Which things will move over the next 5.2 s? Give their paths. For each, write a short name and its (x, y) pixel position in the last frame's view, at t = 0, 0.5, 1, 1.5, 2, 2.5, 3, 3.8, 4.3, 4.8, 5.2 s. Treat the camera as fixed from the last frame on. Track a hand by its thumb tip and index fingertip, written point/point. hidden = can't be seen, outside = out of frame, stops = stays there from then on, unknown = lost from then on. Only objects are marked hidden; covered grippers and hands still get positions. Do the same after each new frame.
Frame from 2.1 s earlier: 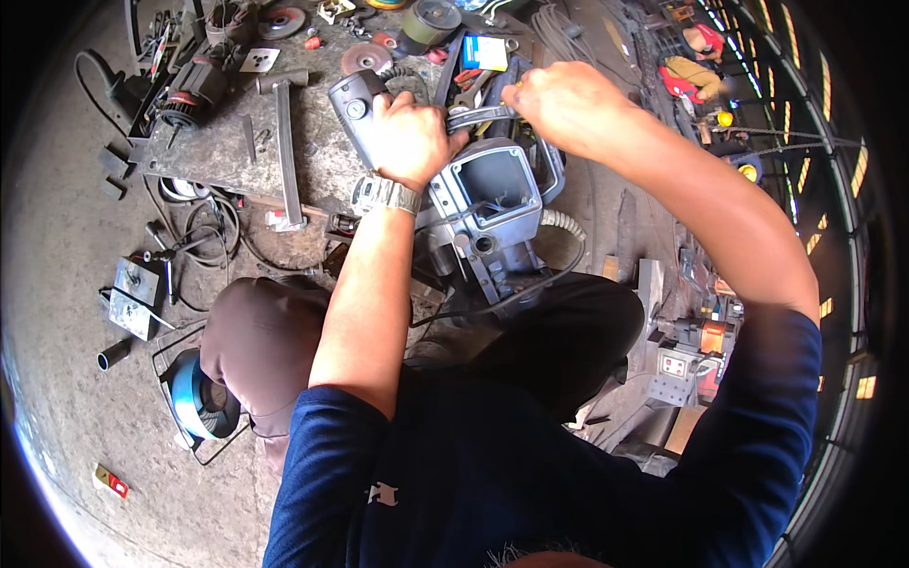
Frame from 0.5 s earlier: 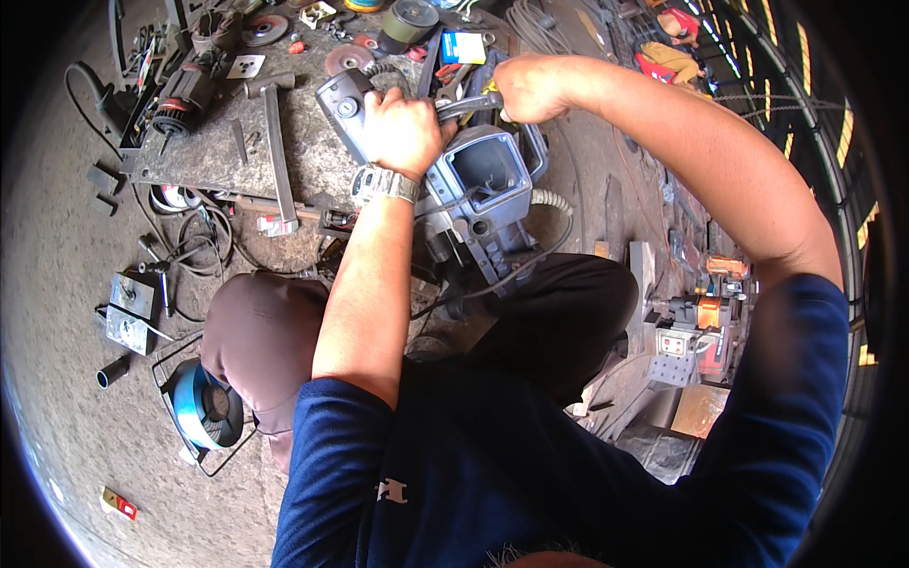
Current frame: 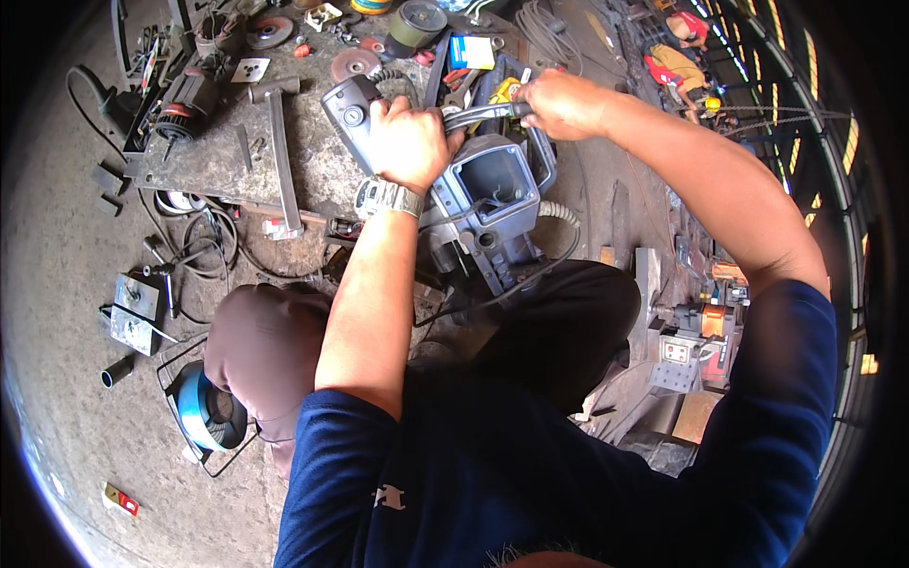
gray magnetic drill machine: (479, 200) (477, 199) (477, 198) (476, 195) (471, 196) (471, 193) (471, 195) (463, 200) stops
green-handled needle-nose pliers: (500, 111) (503, 109) (493, 110) (521, 131) (488, 101) (475, 101) (481, 104) (530, 116) (521, 113) stops
left hand: (461, 137)/(432, 129) (457, 137)/(431, 128) (458, 134)/(428, 131) (449, 133)/(417, 130) (447, 133)/(414, 129) (447, 131)/(415, 128) (447, 134)/(416, 131) (448, 136)/(419, 123) (433, 114)/(435, 115) (435, 125)/(442, 105) (430, 125)/(441, 109)
right hand: (527, 126)/(520, 101) (523, 126)/(517, 105) (507, 128)/(521, 126) (528, 139)/(531, 126) (525, 115)/(526, 105) (517, 99)/(514, 94) (520, 93)/(514, 88) (521, 136)/(523, 119) (511, 135)/(514, 115) stops

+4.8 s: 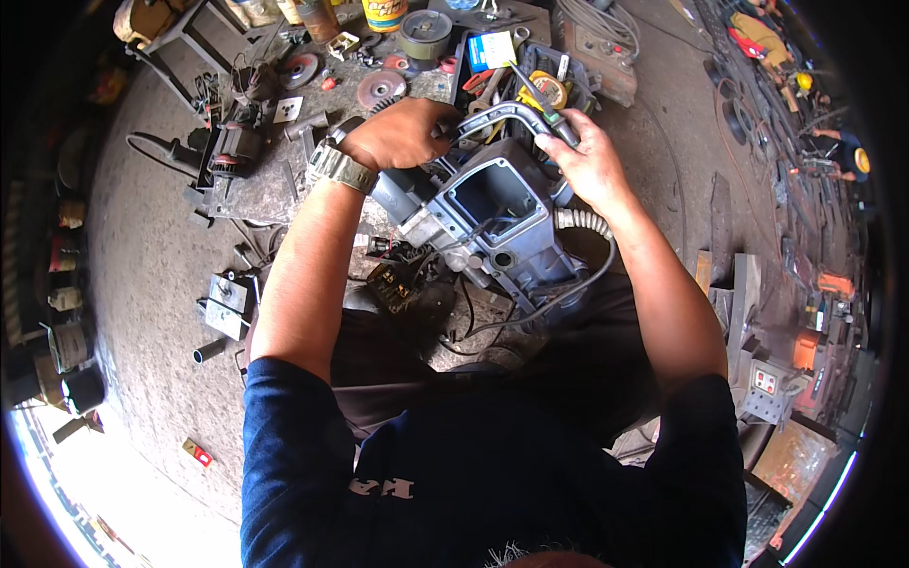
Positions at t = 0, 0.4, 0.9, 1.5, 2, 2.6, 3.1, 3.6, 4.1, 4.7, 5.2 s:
gray magnetic drill machine: (486, 217) (486, 217) (482, 217) (488, 217) (487, 222) (491, 223) (491, 227) (480, 230) (479, 236) (467, 241) (473, 237)
green-handled needle-nose pliers: (548, 111) (548, 110) (542, 110) (580, 121) (536, 91) (544, 84) (531, 87) (513, 87) (520, 89) (497, 92) (509, 91)
left hand: (445, 143)/(457, 118) (441, 144)/(456, 123) (463, 136)/(467, 116) (502, 131)/(475, 117) (510, 137)/(487, 120) (507, 100)/(510, 116) (508, 106)/(507, 120) (494, 106)/(490, 120) (477, 100)/(471, 108) (418, 70)/(438, 70) (413, 153)/(436, 131)
right hand: (538, 139)/(547, 113) (536, 138)/(547, 114) (534, 139)/(544, 111) (567, 149)/(557, 138) (532, 111)/(549, 97) (535, 100)/(530, 103) (521, 128)/(522, 96) (499, 130)/(512, 88) (499, 142)/(510, 93) (488, 140)/(491, 99) (494, 135)/(508, 90)

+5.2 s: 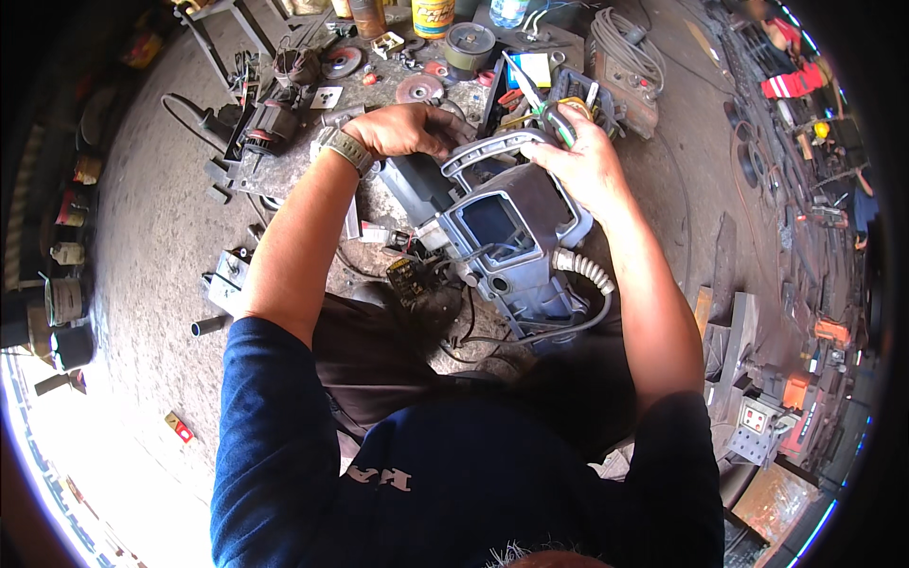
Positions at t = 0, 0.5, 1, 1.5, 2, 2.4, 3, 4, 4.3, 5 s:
green-handled needle-nose pliers: (544, 109) (544, 108) (549, 112) (546, 111) (547, 110) (548, 112) (550, 111) (545, 113) (547, 111) (566, 111)
left hand: (447, 155)/(470, 139) (444, 160)/(459, 142) (431, 123)/(445, 112) (390, 89)/(395, 82) (512, 151)/(520, 141) (521, 162)/(528, 151) (512, 152)/(521, 149) (390, 80)/(389, 83) (424, 75)/(420, 67) (507, 160)/(480, 143)
right hand: (527, 148)/(542, 109) (528, 148)/(541, 110) (532, 151)/(545, 115) (532, 149)/(549, 113) (530, 149)/(547, 110) (533, 150)/(547, 114) (536, 148)/(554, 115) (533, 148)/(545, 117) (537, 130)/(545, 114) (561, 129)/(548, 119)

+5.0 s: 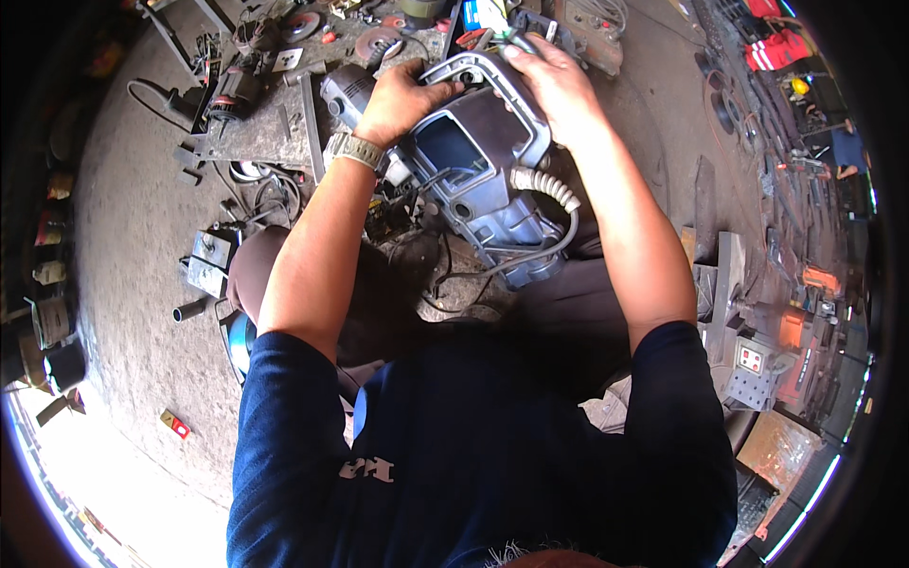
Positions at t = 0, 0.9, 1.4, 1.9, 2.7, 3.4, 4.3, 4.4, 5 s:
gray magnetic drill machine: (462, 163) (469, 165) (477, 165) (481, 165) (478, 164) (486, 161) (483, 156) (486, 155) (497, 142)
green-handled needle-nose pliers: (510, 35) (517, 51) (502, 56) (503, 52) (491, 65) (516, 59) (532, 67) (535, 67) (534, 48)
circuit board with wires: (384, 220) hidden hidden hidden hidden hidden (382, 241) (383, 239) hidden
left hand: (458, 90)/(432, 81) (449, 84)/(431, 82) (445, 91)/(429, 89) (353, 130)/(349, 112) (426, 119)/(407, 96) (405, 168)/(395, 165) (375, 227)/(373, 225) (373, 223)/(371, 218) (340, 79)/(332, 59)
right hand: (506, 51)/(494, 46) (494, 99)/(509, 52) (500, 110)/(502, 50) (506, 100)/(499, 44) (499, 106)/(494, 52) (516, 97)/(517, 45) (517, 88)/(520, 40) (519, 88)/(522, 40) (531, 77)/(526, 34)

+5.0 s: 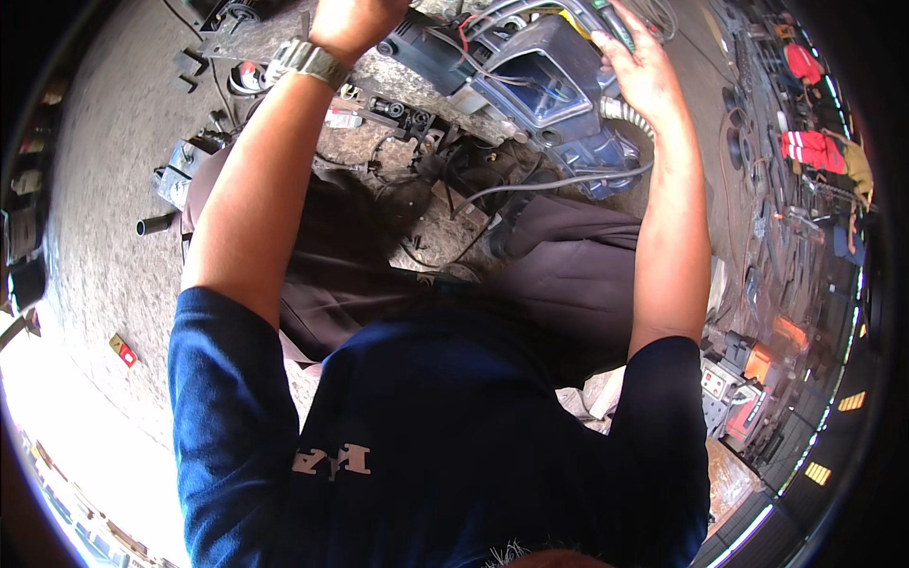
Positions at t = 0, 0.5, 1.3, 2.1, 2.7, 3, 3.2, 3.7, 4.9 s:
gray magnetic drill machine: (545, 92) (556, 93) (542, 87) (540, 88) (540, 106) (534, 104) (541, 109) (511, 98) (514, 100)
green-handled needle-nose pliers: (611, 17) (625, 25) hidden hidden (620, 32) (617, 34) (629, 50) (567, 14) hidden
left hand: outside outside (401, 67)/(395, 35) (522, 132)/(533, 140) (501, 127)/(520, 148) (497, 125)/(520, 137) (497, 127)/(517, 139) (486, 128)/(517, 137) (487, 32)/(468, 11)
right hand: (601, 41)/(606, 3) (605, 41)/(610, 6) (588, 20)/outside (592, 39)/outside (614, 74)/(617, 19) (611, 78)/(616, 21) (617, 86)/(624, 28) (561, 61)/outside (614, 171)/(600, 141)

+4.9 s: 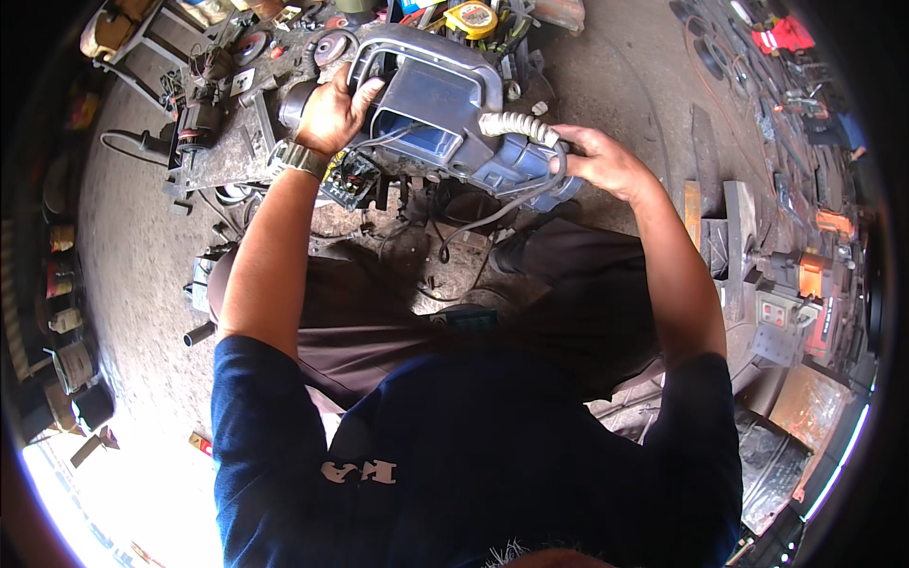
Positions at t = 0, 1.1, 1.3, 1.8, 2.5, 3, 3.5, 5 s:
gray magnetic drill machine: (433, 135) (436, 155) (435, 160) (437, 161) (439, 144) (434, 136) stops
left hand: (380, 86)/(360, 71) (356, 161)/(361, 102) (354, 158)/(362, 107) (355, 151)/(363, 105) (367, 163)/(367, 93) (325, 130)/(329, 118) (387, 202)/(366, 193) (391, 132)/(338, 98)
right hand: (553, 158)/(538, 129) (529, 216)/(500, 180) (539, 220)/(506, 171) (539, 217)/(497, 166) (566, 214)/(578, 171) (578, 173)/(572, 137) (578, 163)/(573, 132) (578, 151)/(570, 128)

